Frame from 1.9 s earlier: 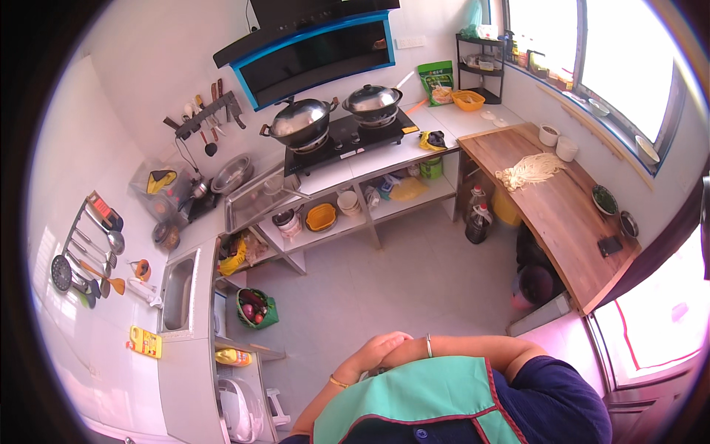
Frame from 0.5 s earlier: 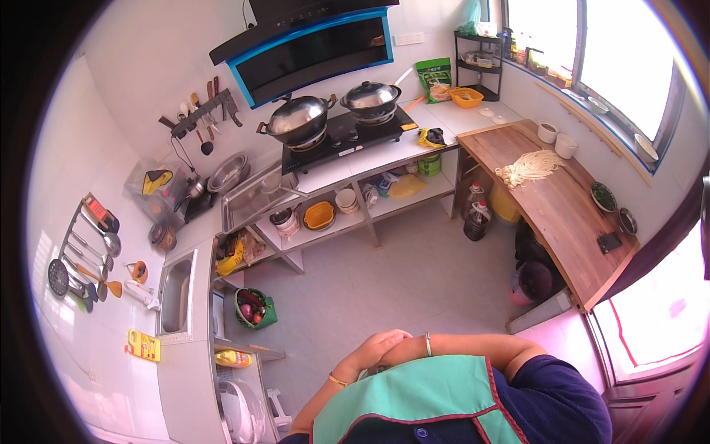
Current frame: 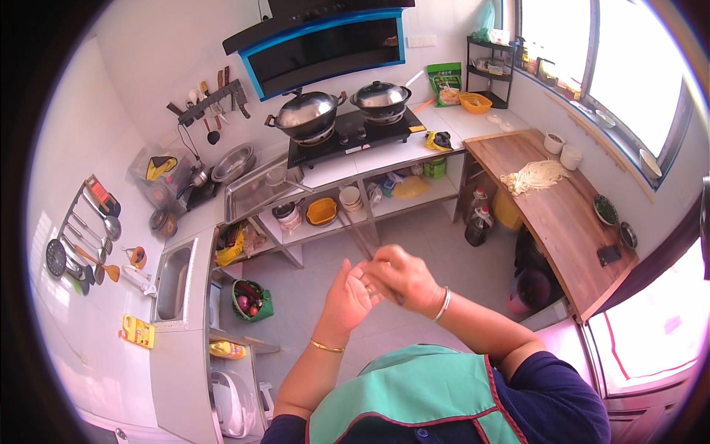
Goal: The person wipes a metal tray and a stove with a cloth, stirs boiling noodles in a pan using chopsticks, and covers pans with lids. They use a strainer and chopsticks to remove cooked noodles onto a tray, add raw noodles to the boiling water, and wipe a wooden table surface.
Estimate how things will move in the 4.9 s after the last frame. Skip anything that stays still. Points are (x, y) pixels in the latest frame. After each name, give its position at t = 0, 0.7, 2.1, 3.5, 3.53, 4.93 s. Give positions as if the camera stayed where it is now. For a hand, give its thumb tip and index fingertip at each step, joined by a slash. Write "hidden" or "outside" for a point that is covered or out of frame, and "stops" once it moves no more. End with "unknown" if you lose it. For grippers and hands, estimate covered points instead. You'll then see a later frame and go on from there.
long dark wooden chopsticks: (368, 255) (347, 264) (288, 322) (275, 214) (276, 212) (239, 188)
left hand: (353, 264)/(376, 265) (363, 268)/(379, 266) (306, 324)/(317, 322) (274, 215)/(279, 216) (275, 213)/(279, 214) (237, 190)/(242, 187)
right hand: (378, 281)/(374, 270) (368, 292)/(369, 303) (328, 338)/(337, 340) (290, 209)/(284, 210) (290, 208)/(285, 209) (245, 184)/(242, 185)

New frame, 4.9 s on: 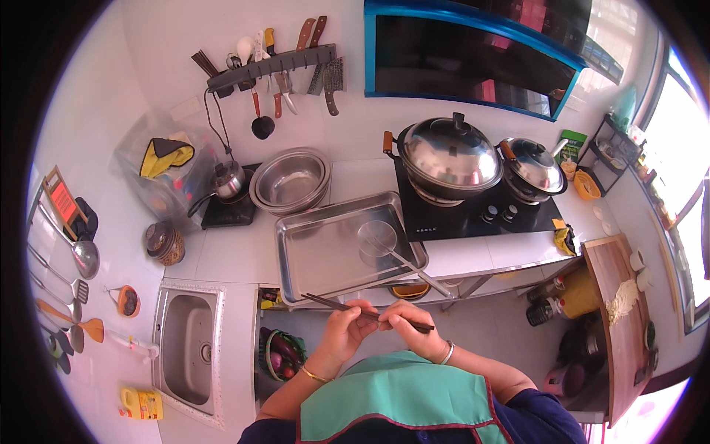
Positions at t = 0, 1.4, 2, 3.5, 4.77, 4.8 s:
long dark wooden chopsticks: (367, 314) (479, 271) (549, 348) (638, 405) (627, 420) (623, 423)
left hand: (354, 310)/(366, 304) (468, 256)/(472, 267) (547, 335)/(550, 343) (642, 398)/(640, 402) (625, 415)/(625, 417) (621, 418)/(621, 419)
right hand: (391, 321)/(382, 320) (490, 283)/(486, 276) (557, 365)/(554, 356) (635, 420)/(636, 414) (633, 421)/(628, 421) (630, 423)/(625, 424)

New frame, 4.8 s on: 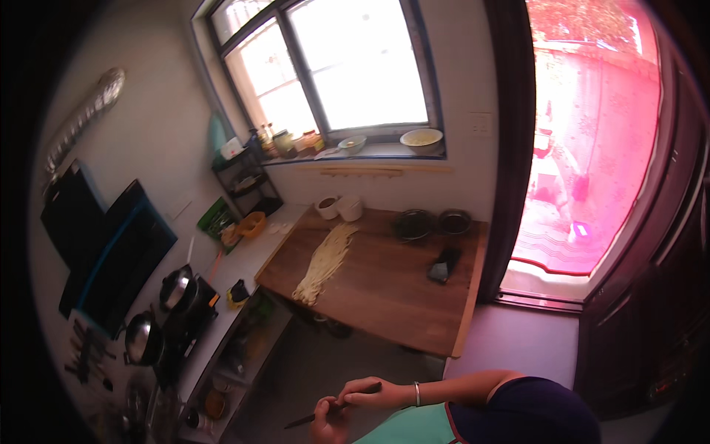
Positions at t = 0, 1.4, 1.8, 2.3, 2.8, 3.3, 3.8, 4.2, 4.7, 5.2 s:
long dark wooden chopsticks: (333, 406) outside (178, 427) (153, 411) (149, 411) (150, 405) (150, 403) (150, 402) (152, 402) (152, 410)
left hand: (323, 403)/(334, 401) outside/(197, 443) (179, 429)/(180, 425) (151, 413)/(155, 414) (149, 413)/(152, 411) (150, 406)/(153, 404) (151, 404)/(155, 403) (151, 403)/(154, 402) (152, 402)/(155, 399) (152, 412)/(154, 408)
right hand: (349, 399)/(341, 404) (193, 437)/(193, 442) (176, 419)/(177, 424) (150, 407)/(150, 410) (146, 402)/(146, 406) (148, 396)/(149, 400) (147, 395)/(147, 398) (148, 394)/(148, 397) (150, 394)/(150, 397) (150, 402)/(150, 405)

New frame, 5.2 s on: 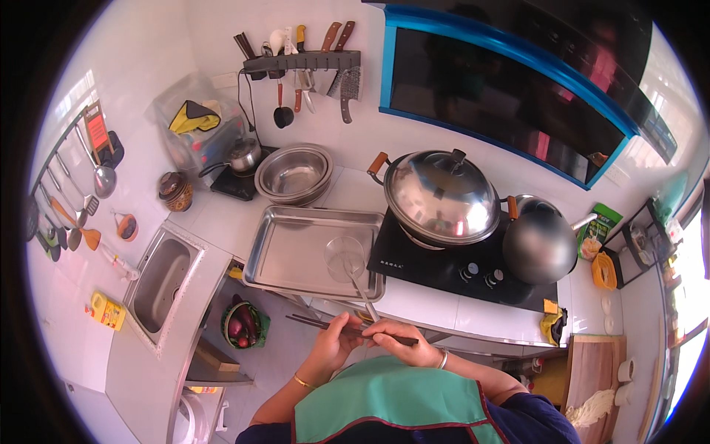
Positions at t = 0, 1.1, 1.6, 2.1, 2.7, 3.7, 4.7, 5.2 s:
long dark wooden chopsticks: (352, 331) (382, 291) (418, 297) (426, 314) (373, 360) (266, 398) (476, 297) (446, 293)
left hand: (341, 314)/(355, 321) (365, 276)/(377, 286) (404, 278)/(412, 291) (411, 302)/(423, 309) (356, 349)/(368, 351) (263, 395)/(260, 384) (394, 306)/(400, 309) (364, 284)/(375, 293)
right hand: (379, 340)/(366, 336) (408, 300)/(397, 295) (444, 308)/(435, 302) (454, 321)/(443, 317) (405, 361)/(392, 358) (286, 394)/(277, 393) (502, 287)/(489, 289) (468, 293)/(459, 292)

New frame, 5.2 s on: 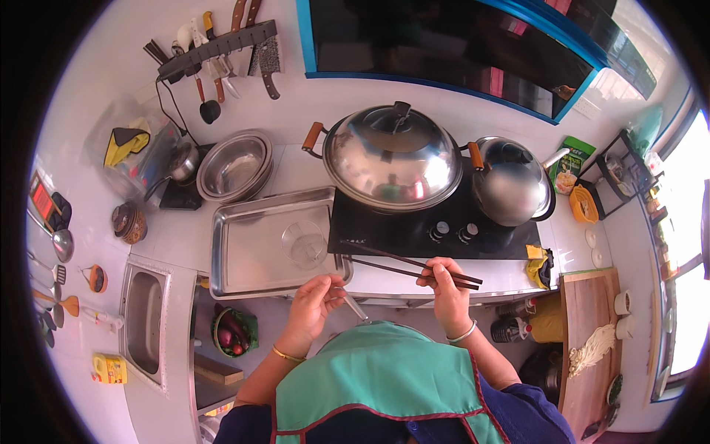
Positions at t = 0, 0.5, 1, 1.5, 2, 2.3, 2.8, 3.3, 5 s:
long dark wooden chopsticks: (414, 269) (384, 267) (490, 217) (500, 151) (508, 172) (512, 186) (519, 211) (444, 177) (403, 165)
large domed steel wok lid with black handle: (393, 157) (393, 157) (393, 157) (398, 160) (397, 158) (399, 158) (379, 133) (270, 124) (208, 191)
left hand: (323, 278)/(337, 284) (293, 273)/(307, 275) (334, 141)/(344, 148) (399, 127)/(385, 114) (395, 124)/(391, 125) (392, 125)/(391, 121) (353, 99)/(353, 91) (227, 174)/(231, 153) (219, 232)/(217, 226)
right hand: (439, 265)/(429, 265) (405, 268)/(397, 266) (519, 224)/(507, 219) (507, 149)/(499, 142) (601, 338)/(596, 315) (558, 349)/(547, 341) (546, 229)/(541, 215) (464, 171)/(455, 169) (397, 163)/(399, 164)

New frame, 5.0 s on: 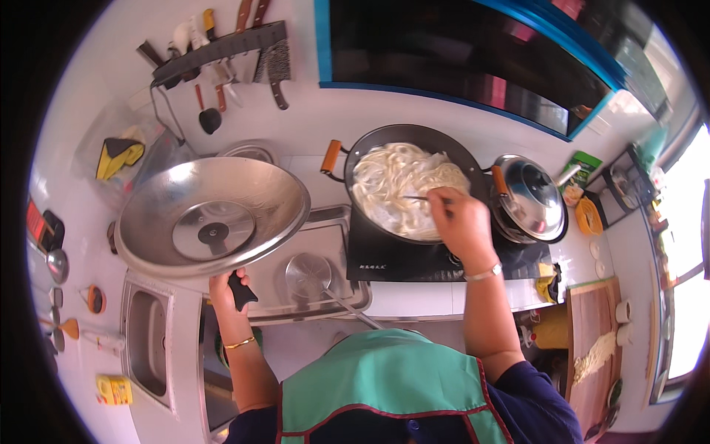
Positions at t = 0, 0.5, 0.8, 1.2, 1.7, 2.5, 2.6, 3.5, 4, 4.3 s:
long dark wooden chopsticks: (438, 200) (283, 183) (213, 180) (226, 169) (231, 154) (453, 286) (469, 277) (421, 296) (405, 301) (396, 313)
large domed steel wok lid with black handle: (213, 218) (252, 201) (214, 178) (225, 177) (237, 177) stops
left hand: (230, 265)/(226, 258) (226, 249)/(216, 229) (205, 192)/(204, 181) (229, 164)/(229, 164) (206, 161)/(201, 153) (380, 313)/(389, 316) (388, 312)/(396, 313) (426, 299)/(443, 305) (417, 306)/(434, 309) (406, 316)/(423, 318)
right hand: (433, 198)/(433, 197) (348, 205)/(347, 187) (219, 209)/(213, 198) (226, 185)/(227, 178) (229, 180)/(227, 170) (452, 324)/(458, 314) (461, 322)/(469, 311) (429, 340)/(427, 331) (424, 341)/(420, 334) (417, 353)/(411, 343)

